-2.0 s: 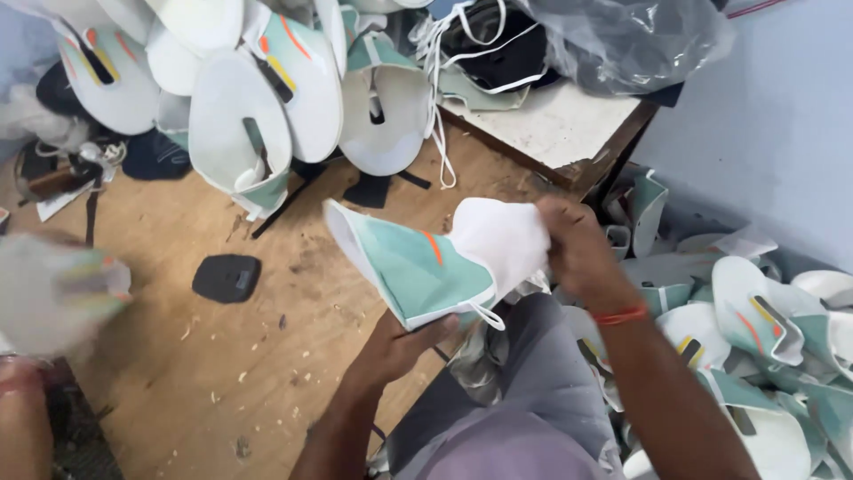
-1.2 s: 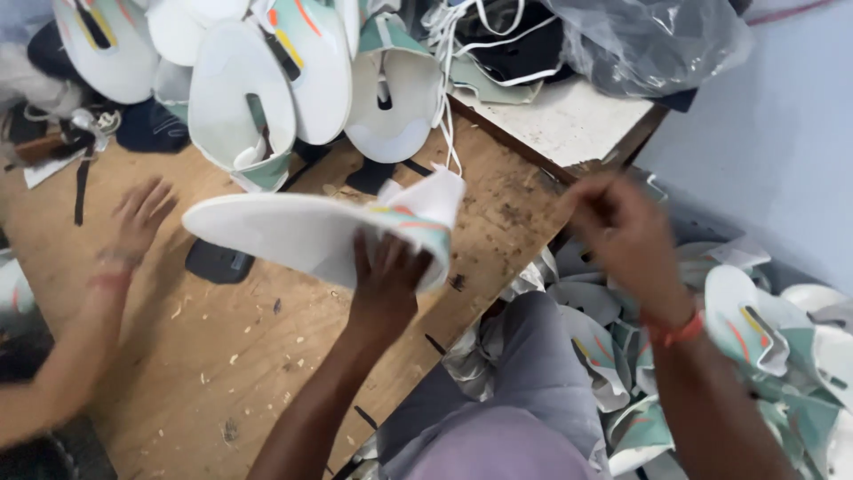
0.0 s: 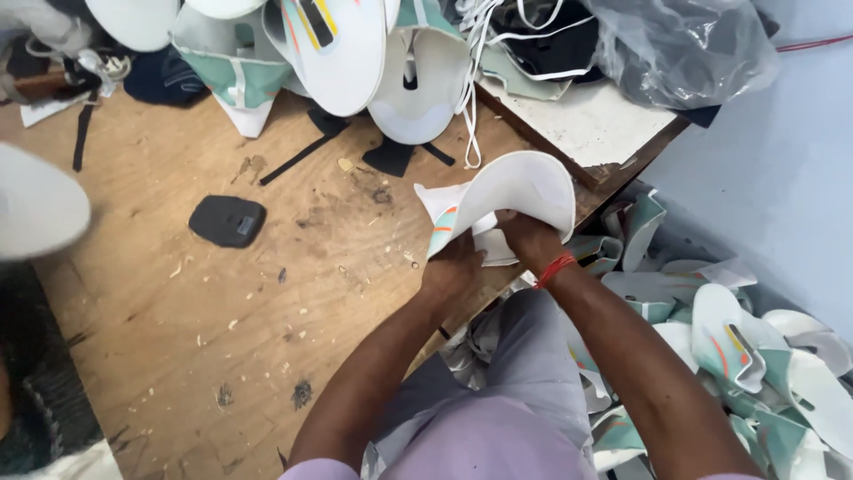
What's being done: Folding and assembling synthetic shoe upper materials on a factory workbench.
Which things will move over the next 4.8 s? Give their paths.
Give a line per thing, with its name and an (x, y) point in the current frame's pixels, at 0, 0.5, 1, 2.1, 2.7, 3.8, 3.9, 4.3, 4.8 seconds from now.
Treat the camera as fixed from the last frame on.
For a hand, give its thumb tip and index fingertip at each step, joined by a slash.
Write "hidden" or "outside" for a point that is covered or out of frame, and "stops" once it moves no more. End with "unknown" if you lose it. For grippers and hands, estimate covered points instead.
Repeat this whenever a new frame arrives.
white and mint shoe upper: (500, 200) (500, 206) (505, 181) (512, 218) (503, 214) (472, 230) (477, 220) (479, 209) (506, 265)
left hand: (482, 257)/(471, 235) (485, 258)/(476, 220) (496, 255)/(490, 226) (505, 258)/(494, 225) (491, 258)/(490, 245) (469, 248)/(472, 237) (470, 250)/(471, 238) (477, 236)/(476, 228) (490, 266)/(502, 247)
right hand: (497, 208)/(496, 201) (492, 231)/(498, 231) (481, 223)/(481, 211) (495, 239)/(491, 222) (491, 240)/(491, 226) (491, 258)/(479, 235) (494, 260)/(481, 234) (500, 261)/(488, 234) (514, 260)/(502, 228)

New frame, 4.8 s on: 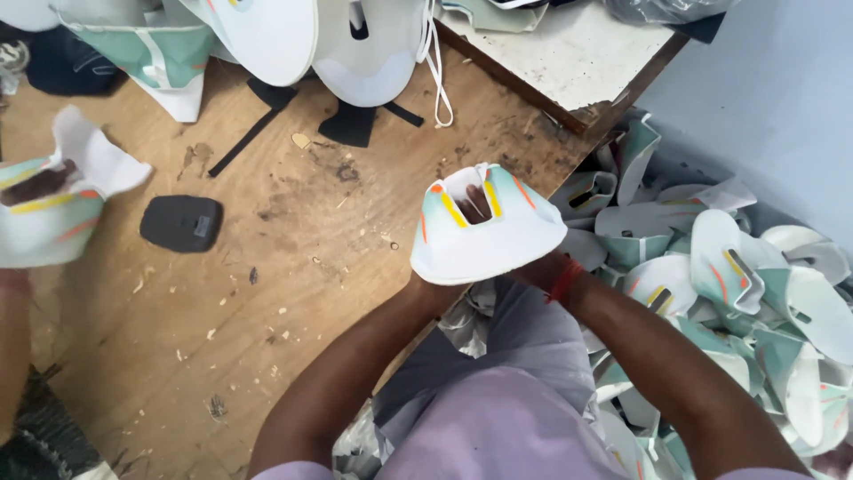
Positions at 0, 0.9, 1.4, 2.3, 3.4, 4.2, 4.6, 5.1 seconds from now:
white and mint shoe upper: (482, 229) (389, 213) (380, 221) (389, 218) (420, 224) (443, 213) (498, 213) (478, 209)
left hand: (467, 234)/(476, 212) (419, 207)/(422, 186) (410, 204)/(409, 193) (423, 211)/(426, 186) (439, 261)/(431, 232) (442, 224)/(416, 187) (449, 231)/(450, 185) (432, 195)/(431, 179)
right hand: (489, 223)/(472, 192) (424, 242)/(421, 204) (425, 216)/(420, 200) (452, 227)/(435, 207) (423, 234)/(417, 212) (457, 305)/(457, 302) (482, 237)/(465, 224) (472, 236)/(452, 213)

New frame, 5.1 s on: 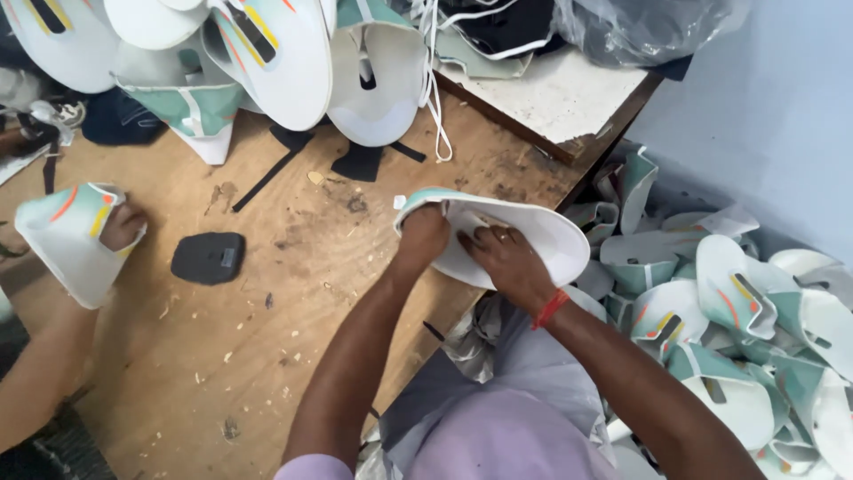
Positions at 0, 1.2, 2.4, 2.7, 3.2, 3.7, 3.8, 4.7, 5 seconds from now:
white and mint shoe upper: (490, 235) (470, 228) (496, 225) (491, 232) (504, 239) (498, 239) (508, 229) (572, 231) hidden
left hand: (446, 221)/(445, 206) (424, 263)/(423, 233) (436, 247)/(445, 221) (438, 266)/(456, 231) (454, 284)/(463, 251) (495, 305)/(473, 244) (489, 315)/(479, 257) (486, 244)/(493, 238) (501, 223)/(514, 213)
right hand: (485, 260)/(465, 238) (457, 243)/(444, 216) (455, 228)/(463, 210) (464, 222)/(464, 207) (483, 244)/(473, 228) (483, 288)/(475, 275) (491, 235)/(473, 221) (424, 352)/(418, 345) (469, 247)/(461, 241)

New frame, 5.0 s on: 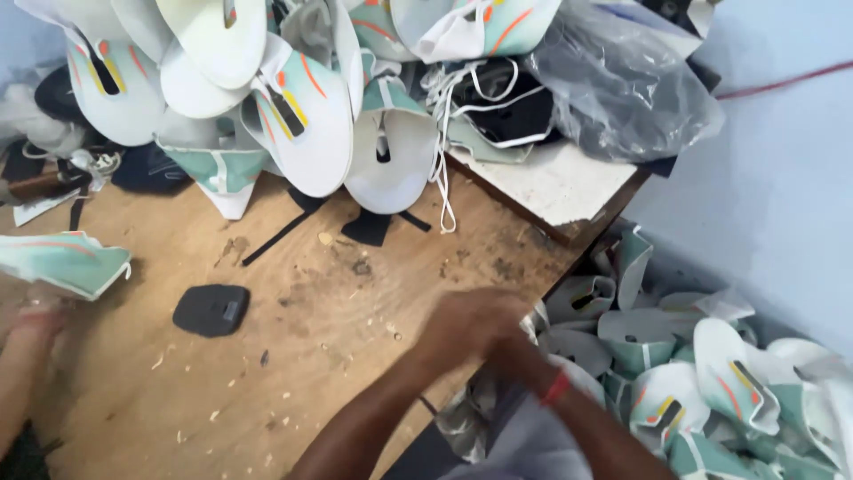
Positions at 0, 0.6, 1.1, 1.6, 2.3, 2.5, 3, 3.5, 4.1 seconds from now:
white and mint shoe upper: (477, 24) outside outside (511, 364) (485, 383) (475, 391) (495, 372) (479, 359) (521, 373)
right hand: (474, 330)/(466, 323) (496, 61)/(487, 15) (526, 120)/(526, 93) (547, 371)/(540, 327) (533, 466)/(512, 399) (527, 451)/(530, 415) (564, 374)/(529, 381) (588, 326)/(559, 328) (544, 384)/(518, 360)

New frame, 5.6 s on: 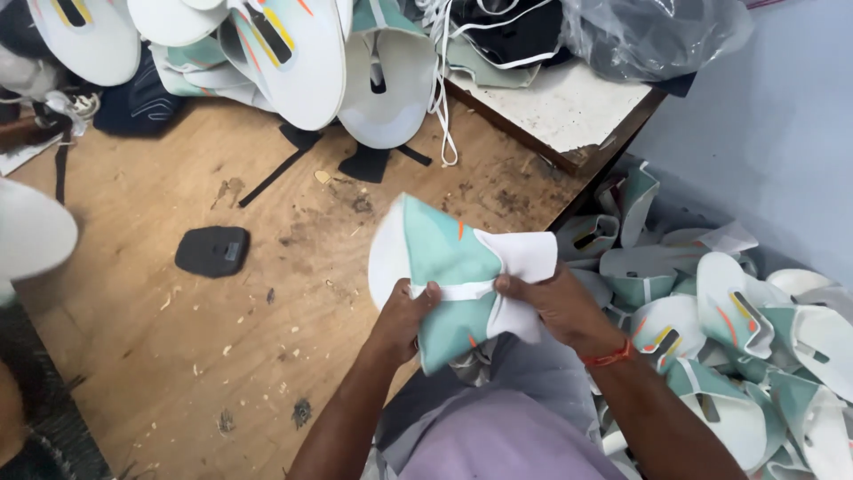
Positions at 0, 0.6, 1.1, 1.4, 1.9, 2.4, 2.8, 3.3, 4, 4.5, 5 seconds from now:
white and mint shoe upper: (453, 280) (450, 249) (319, 237) (422, 237) (400, 252) (438, 9) (399, 87) (400, 93) outside stops
white and mint shoe upper: (293, 51) (293, 51) (293, 51) (293, 51) (293, 51) (293, 51) (293, 51) (293, 51) (293, 51) (283, 54) outside
left hand: (437, 276)/(432, 280) (471, 295)/(480, 268) (397, 252)/(393, 219) (462, 308)/(466, 258) (292, 363)/(290, 351) (348, 345)/(346, 334) (386, 283)/(374, 262) (398, 261)/(382, 244) (396, 257)/(380, 242) (352, 93)/(341, 40) (179, 6)/outside
right hand: (498, 281)/(490, 254) (511, 221)/(501, 243) (490, 258)/(497, 249) (491, 238)/(503, 209) (455, 200)/(459, 178) (450, 256)/(451, 243) (455, 268)/(454, 253) (457, 133)/(494, 93) (480, 155)/(488, 137) (463, 261)/(467, 236) (469, 260)/(471, 236)

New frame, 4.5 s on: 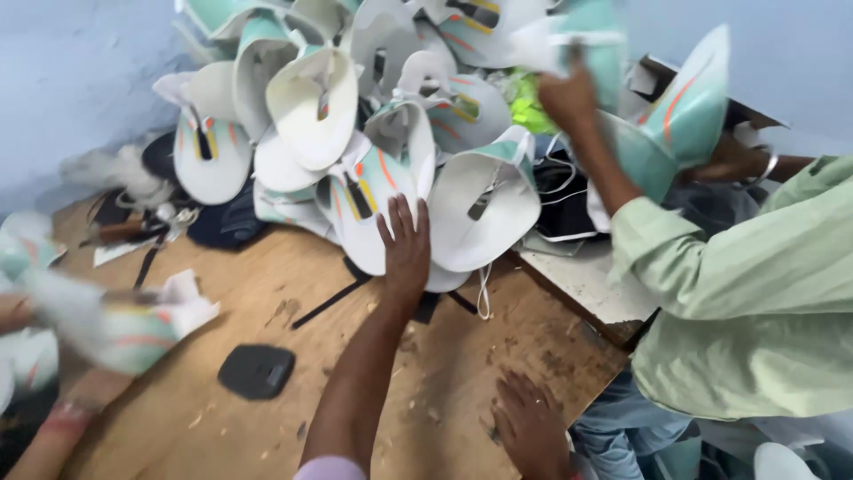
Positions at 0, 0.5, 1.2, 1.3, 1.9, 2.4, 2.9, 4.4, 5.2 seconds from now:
white and mint shoe upper: (445, 271) (445, 271) (445, 271) (445, 271) (445, 271) (445, 271) (458, 378) outside outside
white and mint shoe upper: (371, 207) (290, 155) (279, 278) stops
white and mint shoe upper: (403, 139) (403, 139) (386, 160) (384, 165) (419, 200) (390, 259) stops
left hand: (417, 241)/(418, 203) (307, 170)/(305, 126) (407, 217)/(389, 187) (410, 210)/(387, 177) (426, 236)/(428, 221) (426, 430)/(404, 397) (457, 473)/(443, 441) (447, 378)/(456, 380) (432, 376)/(443, 351)
right hand: (497, 408)/(503, 382) (504, 409)/(507, 383) (508, 408)/(510, 379) (508, 407)/(511, 380) (509, 415)/(510, 388) (537, 382)/(555, 357) (517, 383)/(518, 376) (573, 468)/(554, 420) (581, 479)/(550, 438)

